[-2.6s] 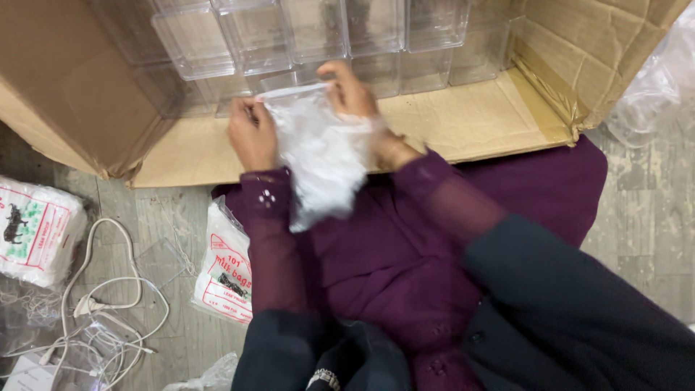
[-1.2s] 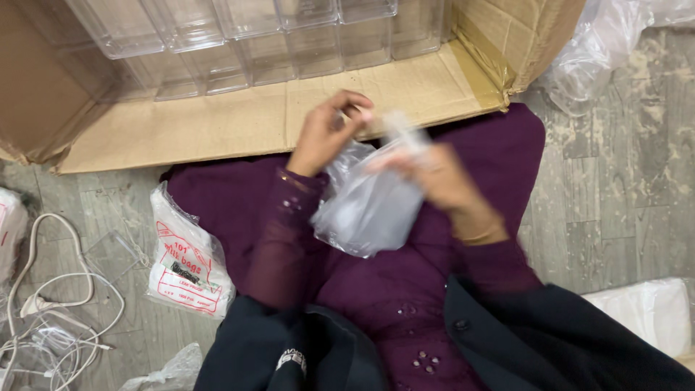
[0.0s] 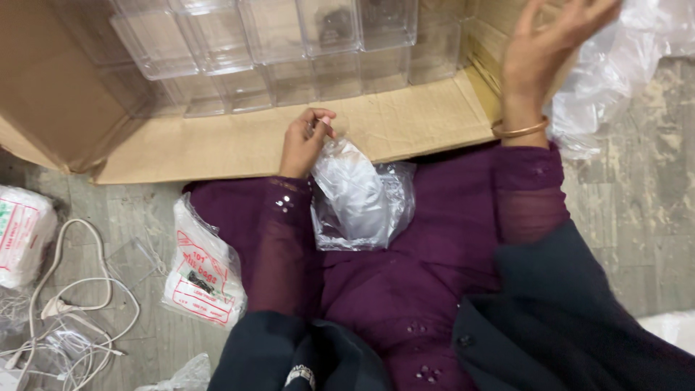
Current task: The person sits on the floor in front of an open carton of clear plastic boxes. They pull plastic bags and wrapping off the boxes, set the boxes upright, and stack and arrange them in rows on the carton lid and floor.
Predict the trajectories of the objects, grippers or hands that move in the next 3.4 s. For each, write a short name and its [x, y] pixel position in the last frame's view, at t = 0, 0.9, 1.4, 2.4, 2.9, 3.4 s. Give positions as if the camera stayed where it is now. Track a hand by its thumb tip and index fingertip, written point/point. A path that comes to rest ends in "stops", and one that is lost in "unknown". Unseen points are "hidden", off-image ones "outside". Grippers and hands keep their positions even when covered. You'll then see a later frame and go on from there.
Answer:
crumpled clear plastic bag: [354, 191] [379, 126] [368, 161] [376, 203] [368, 201] [368, 210]
clear plastic box: [329, 24] [334, 19] [335, 29] [391, 96] [395, 94] [341, 109]
clear plastic box: [434, 52] [434, 52] [435, 57] [411, 123] [404, 126] [350, 141]
left hand: [327, 119]/[332, 118] [330, 37]/[327, 48] [326, 70]/[323, 64] [370, 135]/[353, 100] [369, 129]/[365, 95] [376, 141]/[371, 104]
right hand: [529, 7]/outside [400, 89]/[400, 47] [435, 62]/[423, 17] [426, 147]/[391, 69] [416, 131]/[387, 63] outside

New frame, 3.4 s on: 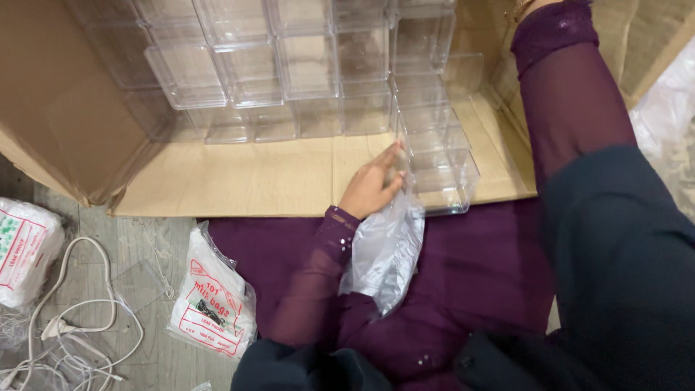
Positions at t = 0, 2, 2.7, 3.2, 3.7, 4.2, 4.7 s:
crumpled clear plastic bag: [386, 248] [359, 223] [333, 256] [305, 279] [310, 282] [320, 315] [323, 331]
clear plastic box: hidden hidden hidden hidden [307, 120] [302, 239] [315, 247]
left hand: [399, 177]/[396, 140] [311, 137]/[315, 124] [286, 197]/[297, 173] [241, 224]/[282, 214] [232, 224]/[286, 202] [266, 235]/[294, 195] [283, 245]/[305, 202]
right hand: [433, 35]/outside [407, 100]/[408, 23] unknown

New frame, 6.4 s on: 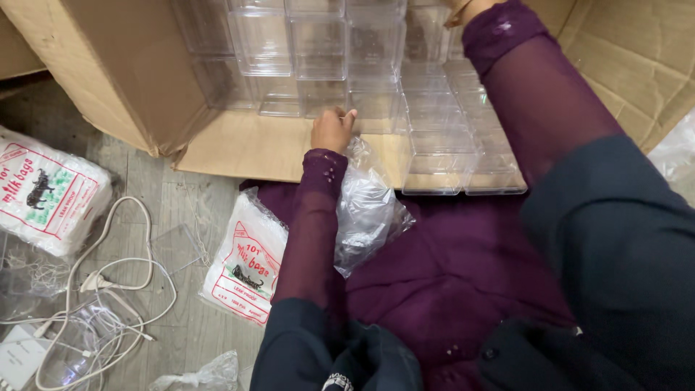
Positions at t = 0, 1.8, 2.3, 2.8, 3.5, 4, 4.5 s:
crumpled clear plastic bag: [367, 206] [290, 194] [294, 194] [327, 159] [299, 196] [266, 170] [263, 159]
clear plastic box: hidden [320, 81] [319, 115] stops
clear plastic box: hidden hidden hidden [349, 8] [376, 136] [379, 141] [379, 141]
left hand: [354, 112]/[344, 116] [261, 109]/[247, 96] [263, 114]/[250, 98] [321, 53]/[289, 5] [303, 133]/[287, 97] [224, 87]/[199, 76] [227, 90]/[213, 57]
right hand: [385, 31]/[399, 0] [324, 123]/[308, 78] [335, 27]/[343, 21] [363, 22]/[371, 8] [392, 139]/[404, 112] unknown

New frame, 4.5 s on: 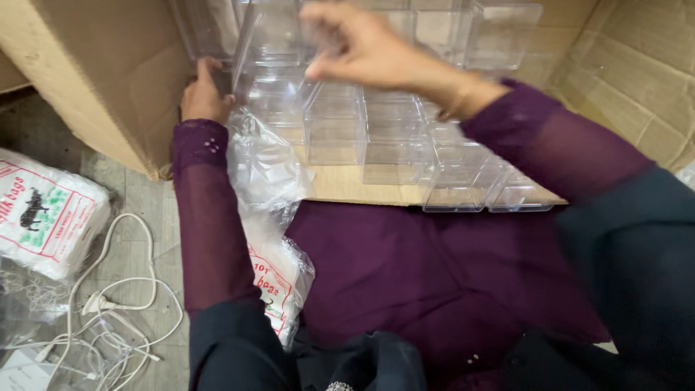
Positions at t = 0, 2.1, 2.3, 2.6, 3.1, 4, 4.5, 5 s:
crumpled clear plastic bag: [266, 168] [245, 256] [272, 256] [281, 242] [274, 229] [272, 252] [280, 261] [285, 253]
clear plastic box: [271, 60] [271, 134] hidden hidden hidden hidden hidden hidden
clear plastic box: [223, 81] [201, 152] [265, 164] [275, 153] [273, 152] [276, 154] [281, 165] [280, 161]
clear plastic box: hidden hidden hidden hidden [340, 130] [336, 160] stops
left hand: [227, 97]/[211, 63] [190, 151]/[163, 119] [245, 166]/[223, 131] [275, 167]/[251, 132] [271, 164]/[252, 138] [275, 175]/[264, 153] [282, 189]/[269, 164] [282, 185]/[268, 163]

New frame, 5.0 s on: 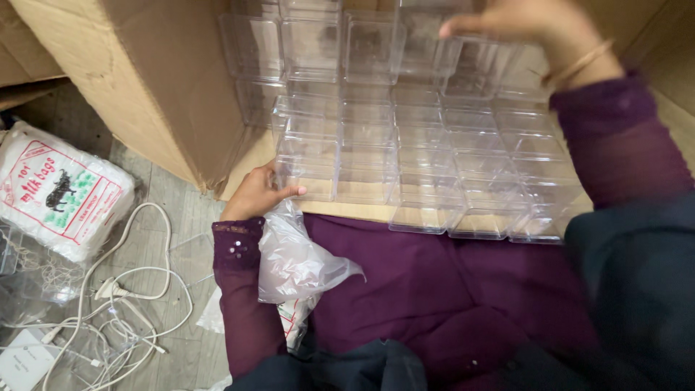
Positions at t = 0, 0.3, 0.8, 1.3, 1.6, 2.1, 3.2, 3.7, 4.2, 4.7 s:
crumpled clear plastic bag: [299, 258] [295, 253] [270, 243] [268, 120] [299, 103] [330, 143] [290, 73] [310, 79] [259, 105] [272, 95]
clear plastic box: hidden [467, 55] [423, 60] [420, 65] [420, 65] hidden hidden hidden hidden hidden
clear plastic box: hidden hidden hidden outside outside [480, 68] [430, 82] stops
clear plastic box: hidden hidden hidden outside outside [395, 47] hidden hidden [473, 127] [473, 127]
pair of clear plastic boxes: hidden hidden hidden outside outside outside outside [426, 27] [453, 51] hidden
left hand: [303, 192]/[291, 169] [301, 190]/[287, 170] [270, 170]/[260, 138] outside [305, 2]/outside [375, 67]/[359, 5] outside [343, 41]/[335, 28] [249, 55]/[216, 52] [270, 49]/[245, 47]

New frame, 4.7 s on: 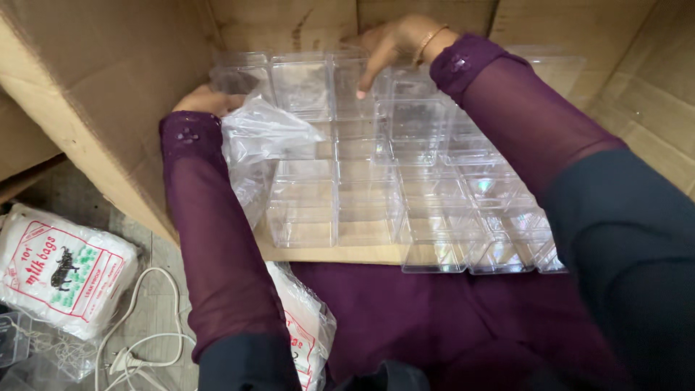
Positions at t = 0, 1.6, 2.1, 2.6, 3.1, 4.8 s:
crumpled clear plastic bag: [264, 139] [325, 196] [300, 186] [227, 210] [146, 168] hidden
clear plastic box: hidden [613, 111] [562, 129] stops
clear plastic box: hidden hidden hidden [246, 142] [240, 120] hidden
left hand: [254, 96]/[231, 97] [383, 161]/[344, 119] [366, 106]/[353, 110] [198, 190]/[174, 184] [230, 128]/[233, 96] unknown
right hand: [355, 105]/[336, 46] [618, 119]/[652, 87] [559, 77]/[561, 59] [639, 73]/[624, 47] [638, 202]/[674, 176] [693, 183]/outside

